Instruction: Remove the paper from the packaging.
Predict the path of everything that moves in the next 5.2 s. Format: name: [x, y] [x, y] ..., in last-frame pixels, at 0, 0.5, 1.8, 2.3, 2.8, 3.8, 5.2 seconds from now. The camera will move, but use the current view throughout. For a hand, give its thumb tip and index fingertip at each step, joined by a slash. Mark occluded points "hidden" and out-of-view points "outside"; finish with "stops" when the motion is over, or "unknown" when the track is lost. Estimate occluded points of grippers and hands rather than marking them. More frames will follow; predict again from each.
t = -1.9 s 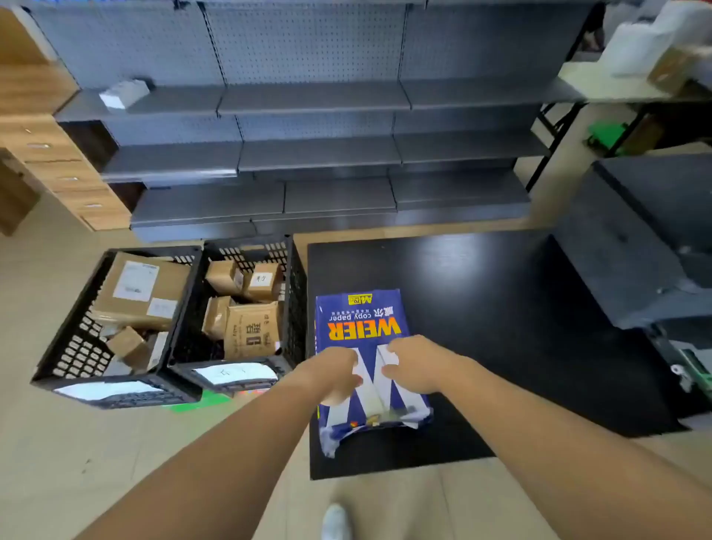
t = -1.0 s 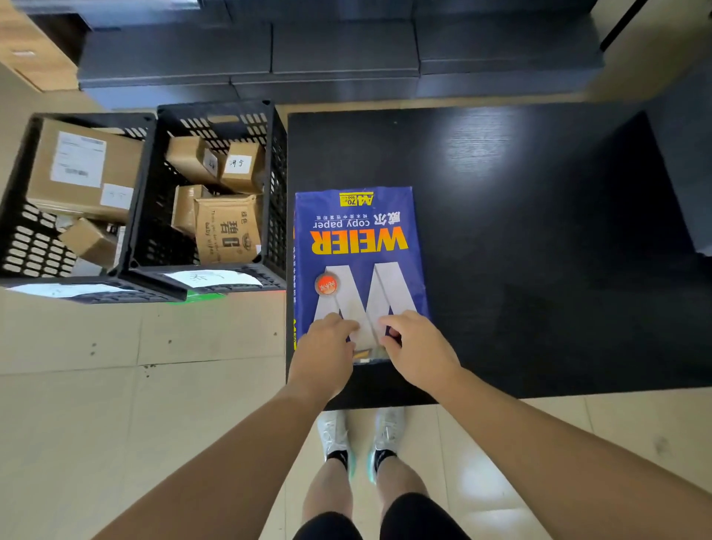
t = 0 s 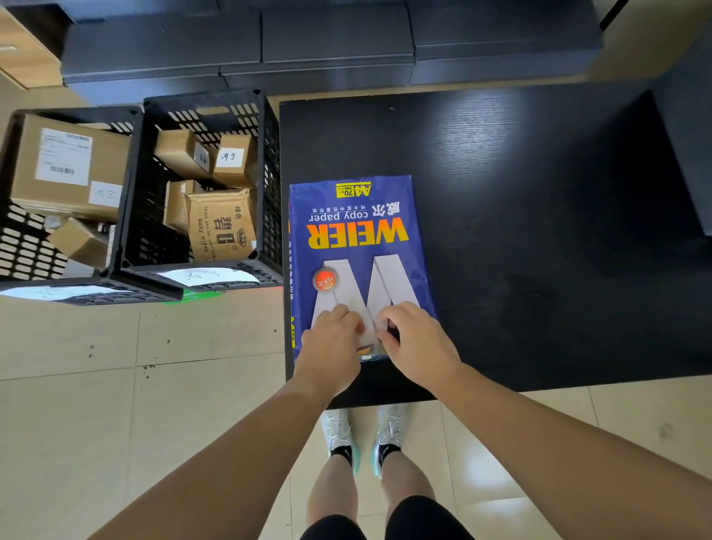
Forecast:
left hand: [348, 346]/[361, 331] [355, 327]/[358, 330] [365, 354]/[373, 359] [367, 379]/[377, 384] [363, 385]/[367, 395] [367, 390]/[364, 351] [389, 401]/[363, 351]
right hand: [380, 329]/[379, 329] [379, 333]/[379, 333] [382, 358]/[380, 363] [389, 383]/[388, 393] [385, 390]/[387, 394] [437, 353]/[434, 349] [439, 368]/[436, 375]

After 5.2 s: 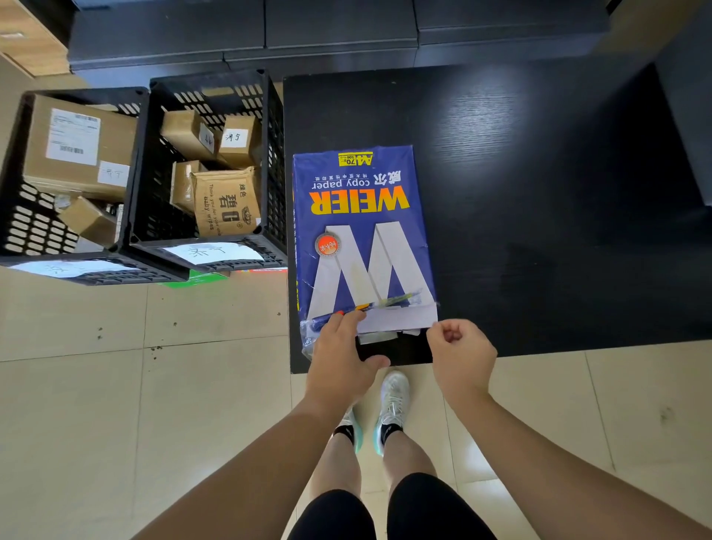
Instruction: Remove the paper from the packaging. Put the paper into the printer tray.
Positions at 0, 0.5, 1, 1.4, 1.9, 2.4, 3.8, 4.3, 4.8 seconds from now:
stack of white paper: [395, 318] [383, 335] [380, 352] [379, 355] [379, 393] [416, 499] outside hidden hidden
left hand: [389, 358]/[364, 312] [319, 330]/[298, 329] [324, 374]/[322, 379] [341, 350]/[341, 354] [352, 423]/[348, 404] outside/[377, 524] outside outside outside
right hand: [438, 329]/[435, 335] [441, 322]/[444, 320] [437, 360]/[435, 364] [416, 341]/[411, 342] [430, 406]/[423, 397] outside/[473, 539] outside unknown

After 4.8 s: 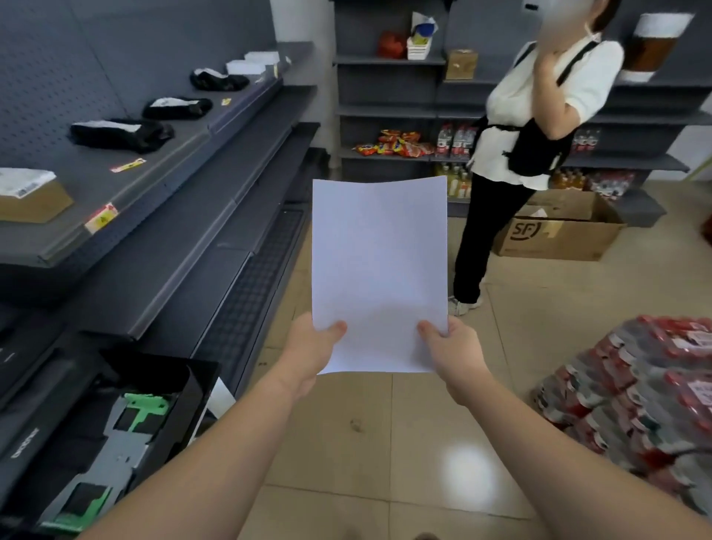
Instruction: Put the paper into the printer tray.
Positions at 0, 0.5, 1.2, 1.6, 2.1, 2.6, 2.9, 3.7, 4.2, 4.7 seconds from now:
stack of white paper: [379, 276] [175, 287] [78, 427] [139, 449] [120, 451] [109, 450] [108, 454] [106, 456] [106, 457] [97, 453]
left hand: [344, 321]/[344, 307] [158, 335]/[152, 326] [63, 483]/[64, 471] [122, 497]/[114, 498] [88, 506]/[91, 502] [68, 501]/[69, 496] [66, 504]/[65, 504] [63, 503]/[55, 506] [68, 500]/[44, 518] [74, 499]/[54, 513]
right hand: [427, 320]/[423, 319] [231, 294]/[229, 297] [140, 389]/[138, 395] [185, 411]/[185, 417] [158, 416]/[163, 420] [137, 415]/[144, 418] [130, 418]/[137, 419] [125, 418]/[130, 420] [122, 422]/[134, 420] [133, 413]/[135, 409]

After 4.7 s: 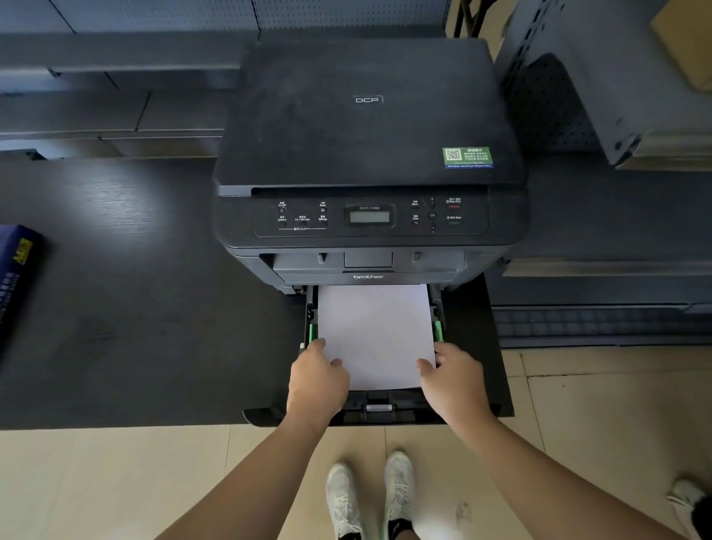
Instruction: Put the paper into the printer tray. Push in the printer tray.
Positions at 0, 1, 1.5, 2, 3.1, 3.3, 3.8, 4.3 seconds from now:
stack of white paper: [375, 333] [375, 336] [375, 336] [375, 336] [375, 336] [375, 336] [374, 308] hidden
black printer paper tray: [376, 356] [376, 356] [376, 356] [376, 356] [376, 356] [375, 354] [373, 326] [367, 300]
left hand: [331, 360]/[319, 338] [311, 363]/[309, 355] [307, 365]/[311, 355] [307, 362]/[314, 356] [298, 445]/[240, 403] [298, 430]/[263, 401] [297, 363]/[269, 345] [301, 299]/[284, 290]
right hand: [423, 359]/[426, 350] [442, 361]/[443, 368] [439, 359]/[439, 364] [438, 358]/[440, 363] [459, 445]/[502, 391] [453, 434]/[472, 400] [449, 367]/[457, 353] [442, 297]/[452, 291]

